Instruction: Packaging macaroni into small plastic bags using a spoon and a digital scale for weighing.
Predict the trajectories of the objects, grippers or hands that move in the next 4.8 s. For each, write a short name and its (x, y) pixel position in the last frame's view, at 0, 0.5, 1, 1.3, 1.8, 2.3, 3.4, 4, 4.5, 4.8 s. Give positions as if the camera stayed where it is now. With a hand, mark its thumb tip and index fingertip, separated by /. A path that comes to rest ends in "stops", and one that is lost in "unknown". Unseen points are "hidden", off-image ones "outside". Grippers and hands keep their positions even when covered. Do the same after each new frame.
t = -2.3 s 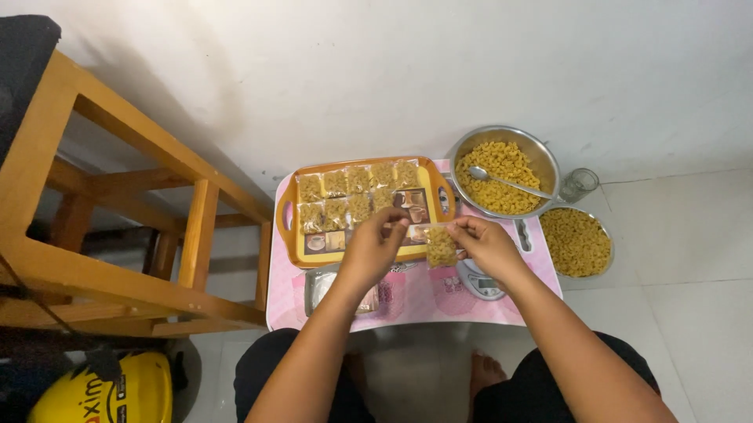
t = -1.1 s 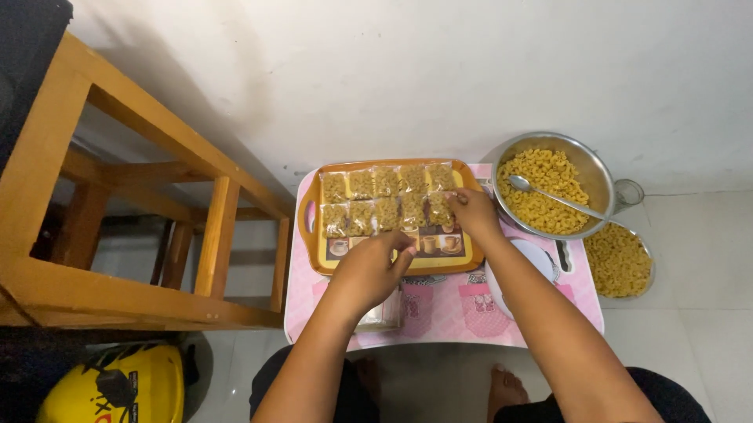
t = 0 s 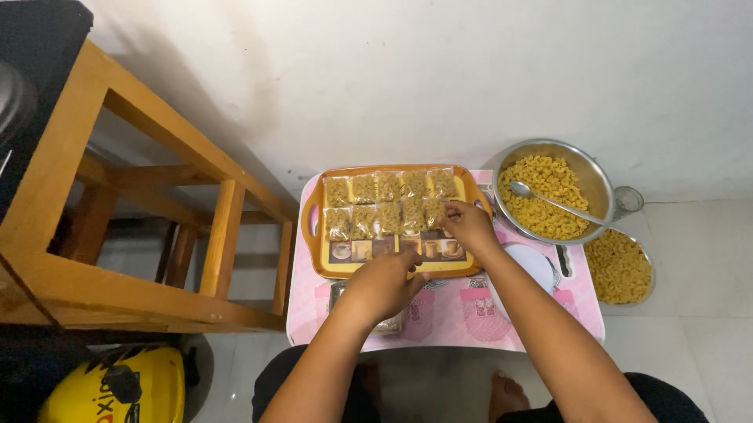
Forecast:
small clear plastic bag: hidden hidden hidden hidden hidden hidden (400, 285) (461, 259) (489, 250) (481, 277)
left hand: (420, 277)/(416, 267) (425, 289)/(419, 278) (427, 294)/(420, 283) (422, 291)/(417, 278) (418, 290)/(415, 279) (379, 284)/(382, 263) (406, 305)/(409, 258) (475, 291)/(458, 258) (470, 283)/(473, 285) (468, 282)/(468, 290)
right hand: (441, 224)/(445, 209) (440, 223)/(444, 209) (447, 202)/(446, 183) (446, 203)/(444, 183) (445, 190)/(450, 170) (439, 206)/(441, 180) (498, 265)/(495, 240) (481, 281)/(476, 283) (473, 289)/(481, 282) (468, 294)/(476, 277)

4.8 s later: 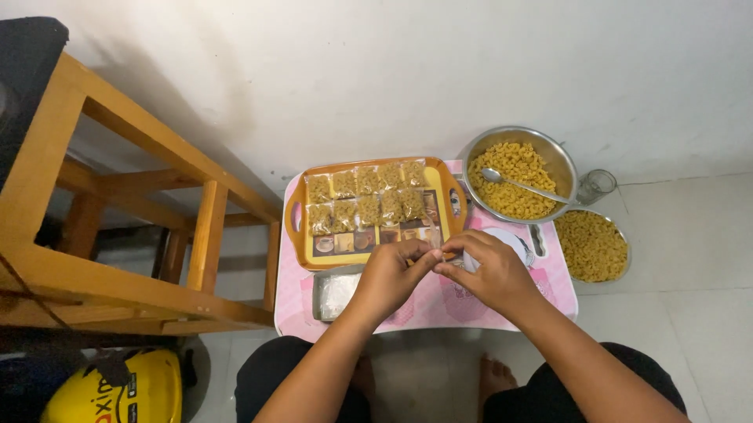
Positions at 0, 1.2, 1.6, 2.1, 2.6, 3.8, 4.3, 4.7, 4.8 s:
small clear plastic bag: (448, 253) (441, 253) (445, 252) (445, 250) (443, 247) (439, 244) (440, 252) (438, 244) (436, 242)
left hand: (435, 257)/(437, 265) (442, 262)/(436, 265) (441, 260)/(437, 263) (443, 263)/(436, 271) (454, 281)/(440, 220) (432, 278)/(429, 216) (453, 271)/(449, 230) (450, 264)/(441, 228) (448, 262)/(437, 227)
right hand: (439, 270)/(444, 253) (449, 268)/(438, 257) (449, 253)/(449, 257) (451, 259)/(444, 242) (455, 249)/(465, 240) (461, 265)/(455, 251) (442, 277)/(447, 259) (495, 230)/(493, 215) (524, 195)/(525, 181)

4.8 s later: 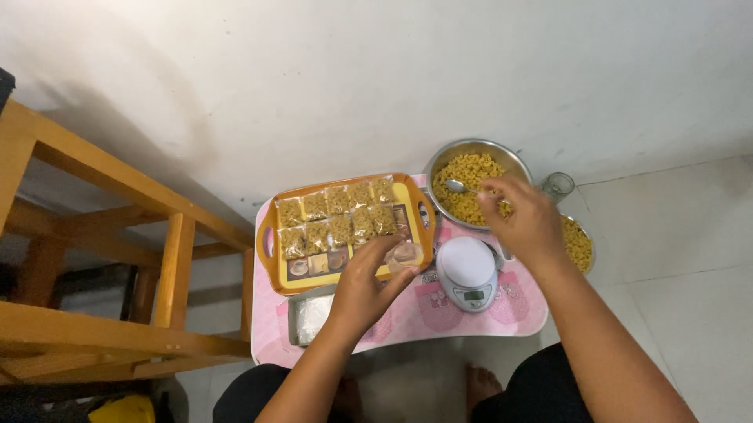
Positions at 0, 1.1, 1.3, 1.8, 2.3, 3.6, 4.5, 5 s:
long metal spoon: (479, 193) (525, 188) (516, 191) (520, 190) (505, 191) (510, 190) (516, 193) (499, 191)
right hand: (484, 202)/(484, 188) (551, 175)/(540, 184) (540, 183)/(528, 189) (560, 184)/(546, 189) (550, 178)/(538, 185) (531, 185)/(523, 189) (552, 184)/(538, 189) (542, 180)/(525, 185)

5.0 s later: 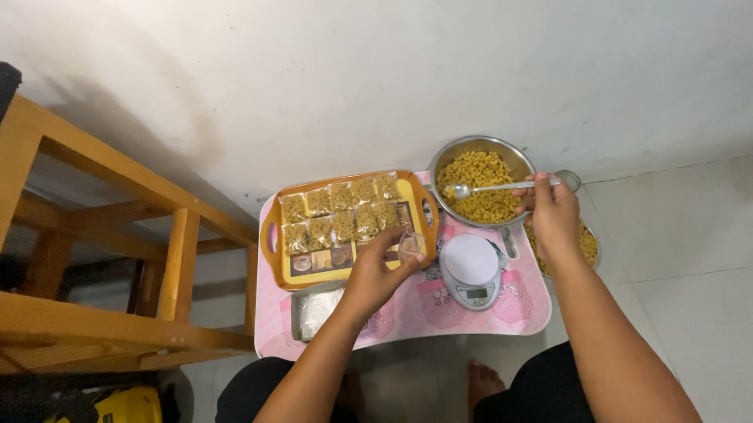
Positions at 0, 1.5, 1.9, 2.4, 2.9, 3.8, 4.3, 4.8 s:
long metal spoon: (502, 187) (508, 186) (500, 189) (505, 185) (463, 212) (509, 191) (512, 186) (472, 207)
right hand: (546, 177)/(528, 182) (540, 181)/(529, 185) (532, 181)/(522, 185) (539, 179)/(528, 183) (498, 196)/(488, 202) (529, 183)/(519, 188) (548, 180)/(535, 182) (512, 191)/(496, 194)

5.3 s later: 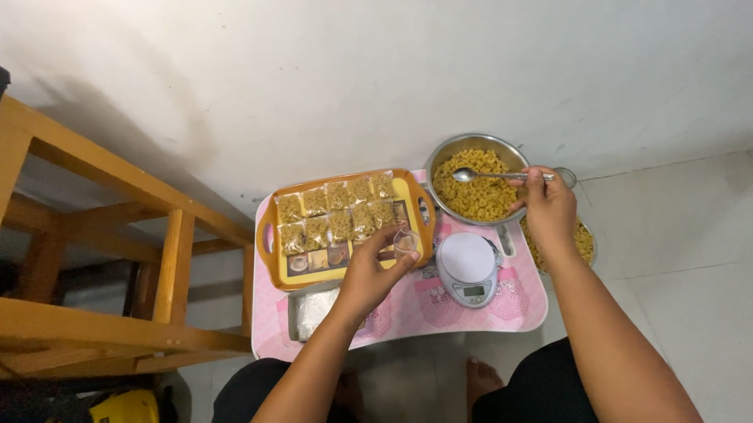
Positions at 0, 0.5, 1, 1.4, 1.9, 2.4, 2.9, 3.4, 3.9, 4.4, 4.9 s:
long metal spoon: (502, 176) (502, 188) (500, 184) (470, 203) (495, 180) (499, 187) (503, 189) (503, 185) (463, 215) (506, 180) (495, 190)
right hand: (538, 172)/(525, 173) (531, 179)/(519, 182) (536, 175)/(521, 179) (511, 184)/(496, 189) (533, 175)/(520, 178) (526, 182)/(514, 184) (535, 181)/(523, 186) (543, 174)/(528, 180) (495, 197)/(483, 206) (540, 173)/(527, 177) (528, 183)/(516, 187)

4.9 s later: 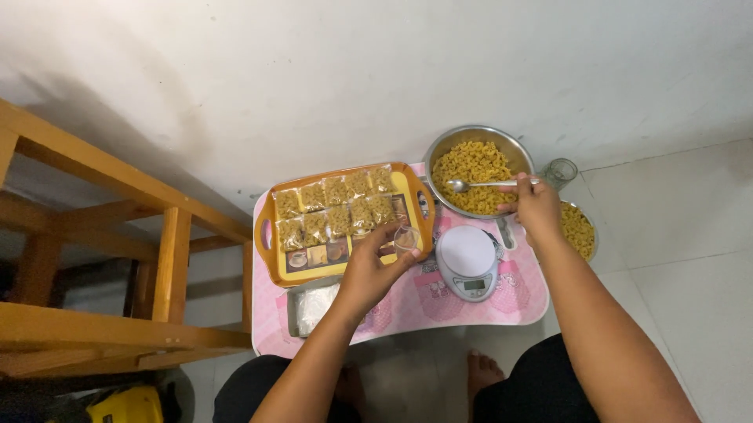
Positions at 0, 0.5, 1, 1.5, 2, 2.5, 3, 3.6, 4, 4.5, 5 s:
long metal spoon: (493, 183) (498, 178) (467, 201) (494, 176) (500, 187) (502, 182) (506, 181) (458, 213) (499, 174) (497, 182) (496, 183)
right hand: (525, 175)/(514, 180) (535, 169)/(521, 174) (507, 180)/(492, 187) (527, 169)/(515, 171) (527, 175)/(514, 181) (537, 174)/(525, 178) (541, 173)/(527, 178) (493, 195)/(482, 202) (534, 168)/(520, 173) (528, 175)/(515, 179) (527, 174)/(515, 178)

